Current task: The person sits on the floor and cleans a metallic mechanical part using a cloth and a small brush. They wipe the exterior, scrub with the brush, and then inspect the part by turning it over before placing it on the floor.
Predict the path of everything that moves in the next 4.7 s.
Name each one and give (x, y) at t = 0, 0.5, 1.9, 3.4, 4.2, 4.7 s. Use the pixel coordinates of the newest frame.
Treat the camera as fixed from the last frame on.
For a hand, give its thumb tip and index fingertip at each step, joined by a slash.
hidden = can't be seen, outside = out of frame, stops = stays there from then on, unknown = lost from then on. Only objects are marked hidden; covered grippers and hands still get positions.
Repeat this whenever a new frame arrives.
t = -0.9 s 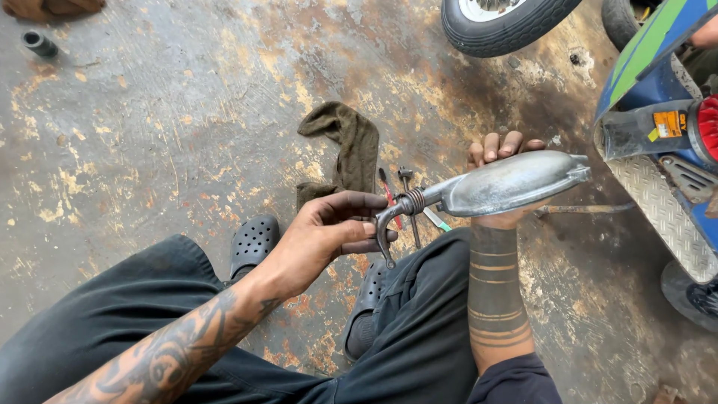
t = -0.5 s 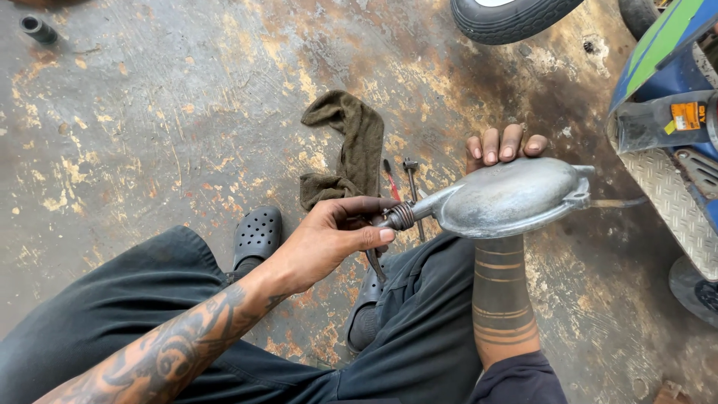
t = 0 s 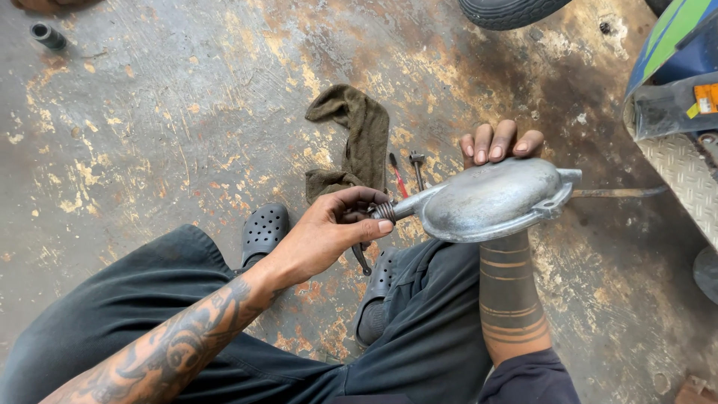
round silver metal cover with spring lever: (491, 200) (495, 207) (474, 218) outside outside outside
left hand: (389, 228)/(388, 208) (382, 219)/(396, 226) (415, 229)/(412, 225) (635, 380)/(656, 371) outside outside
right hand: (538, 158)/(523, 158) (544, 146)/(521, 147) (513, 169)/(503, 149) outside outside outside

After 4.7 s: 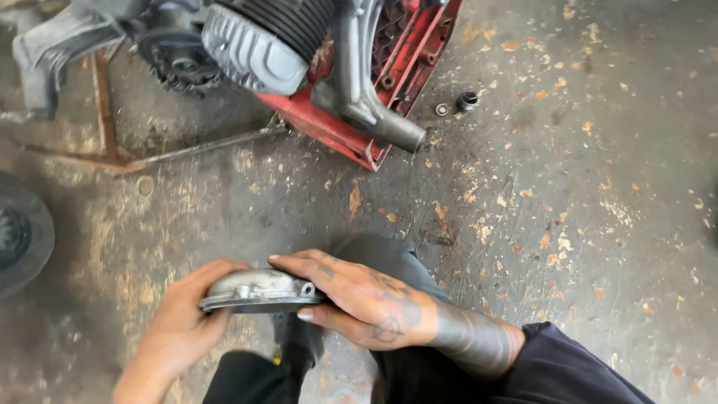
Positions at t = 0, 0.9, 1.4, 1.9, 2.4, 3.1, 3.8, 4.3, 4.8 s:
round silver metal cover with spring lever: (261, 291) (261, 265) (283, 246) (292, 202) (290, 195) (216, 209) stops
red plastic crate: (365, 84) (365, 84) (365, 84) (365, 84) (365, 84) (365, 84) (321, 157) (333, 155) (319, 180)
grey engine with finned cylinder: (309, 39) (309, 39) (309, 39) (309, 39) (309, 39) (309, 39) (248, 115) (272, 114) (239, 137)
left hand: (227, 310)/(249, 275) (267, 262)/(269, 257) (282, 248)/(282, 238) (307, 207)/(307, 197) (309, 202)/(309, 187) (207, 142)/(220, 138) (212, 128)/(232, 126) (217, 126)/(239, 127) (211, 177)/(221, 179)
right hand: (312, 317)/(275, 261) (275, 262)/(282, 245) (308, 243)/(319, 232) (328, 198)/(345, 185) (330, 202)/(341, 179) (311, 199)/(330, 167) (292, 187)/(301, 174) (317, 173)/(339, 164) (317, 184)/(328, 172)

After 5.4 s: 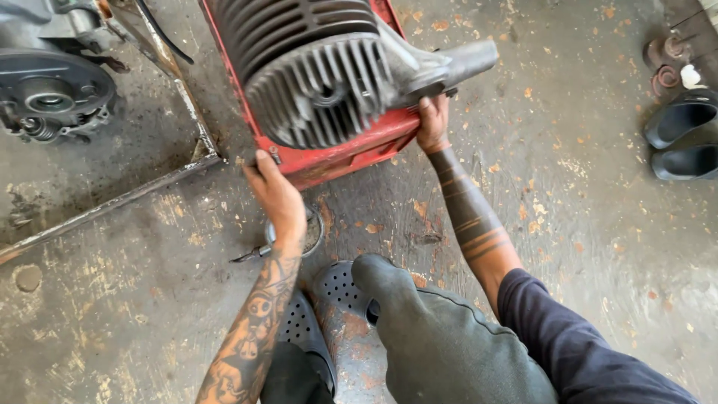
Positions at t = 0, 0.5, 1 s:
red plastic crate: (331, 129) (397, 63) (437, 7)
grey engine with finned cylinder: (325, 56) (482, 21) outside
left hand: (271, 143)/(270, 147) (407, 142)/(401, 146) (441, 103)/(428, 105)
right hand: (416, 99)/(421, 74) (555, 45)/(550, 34) (605, 15)/(601, 5)

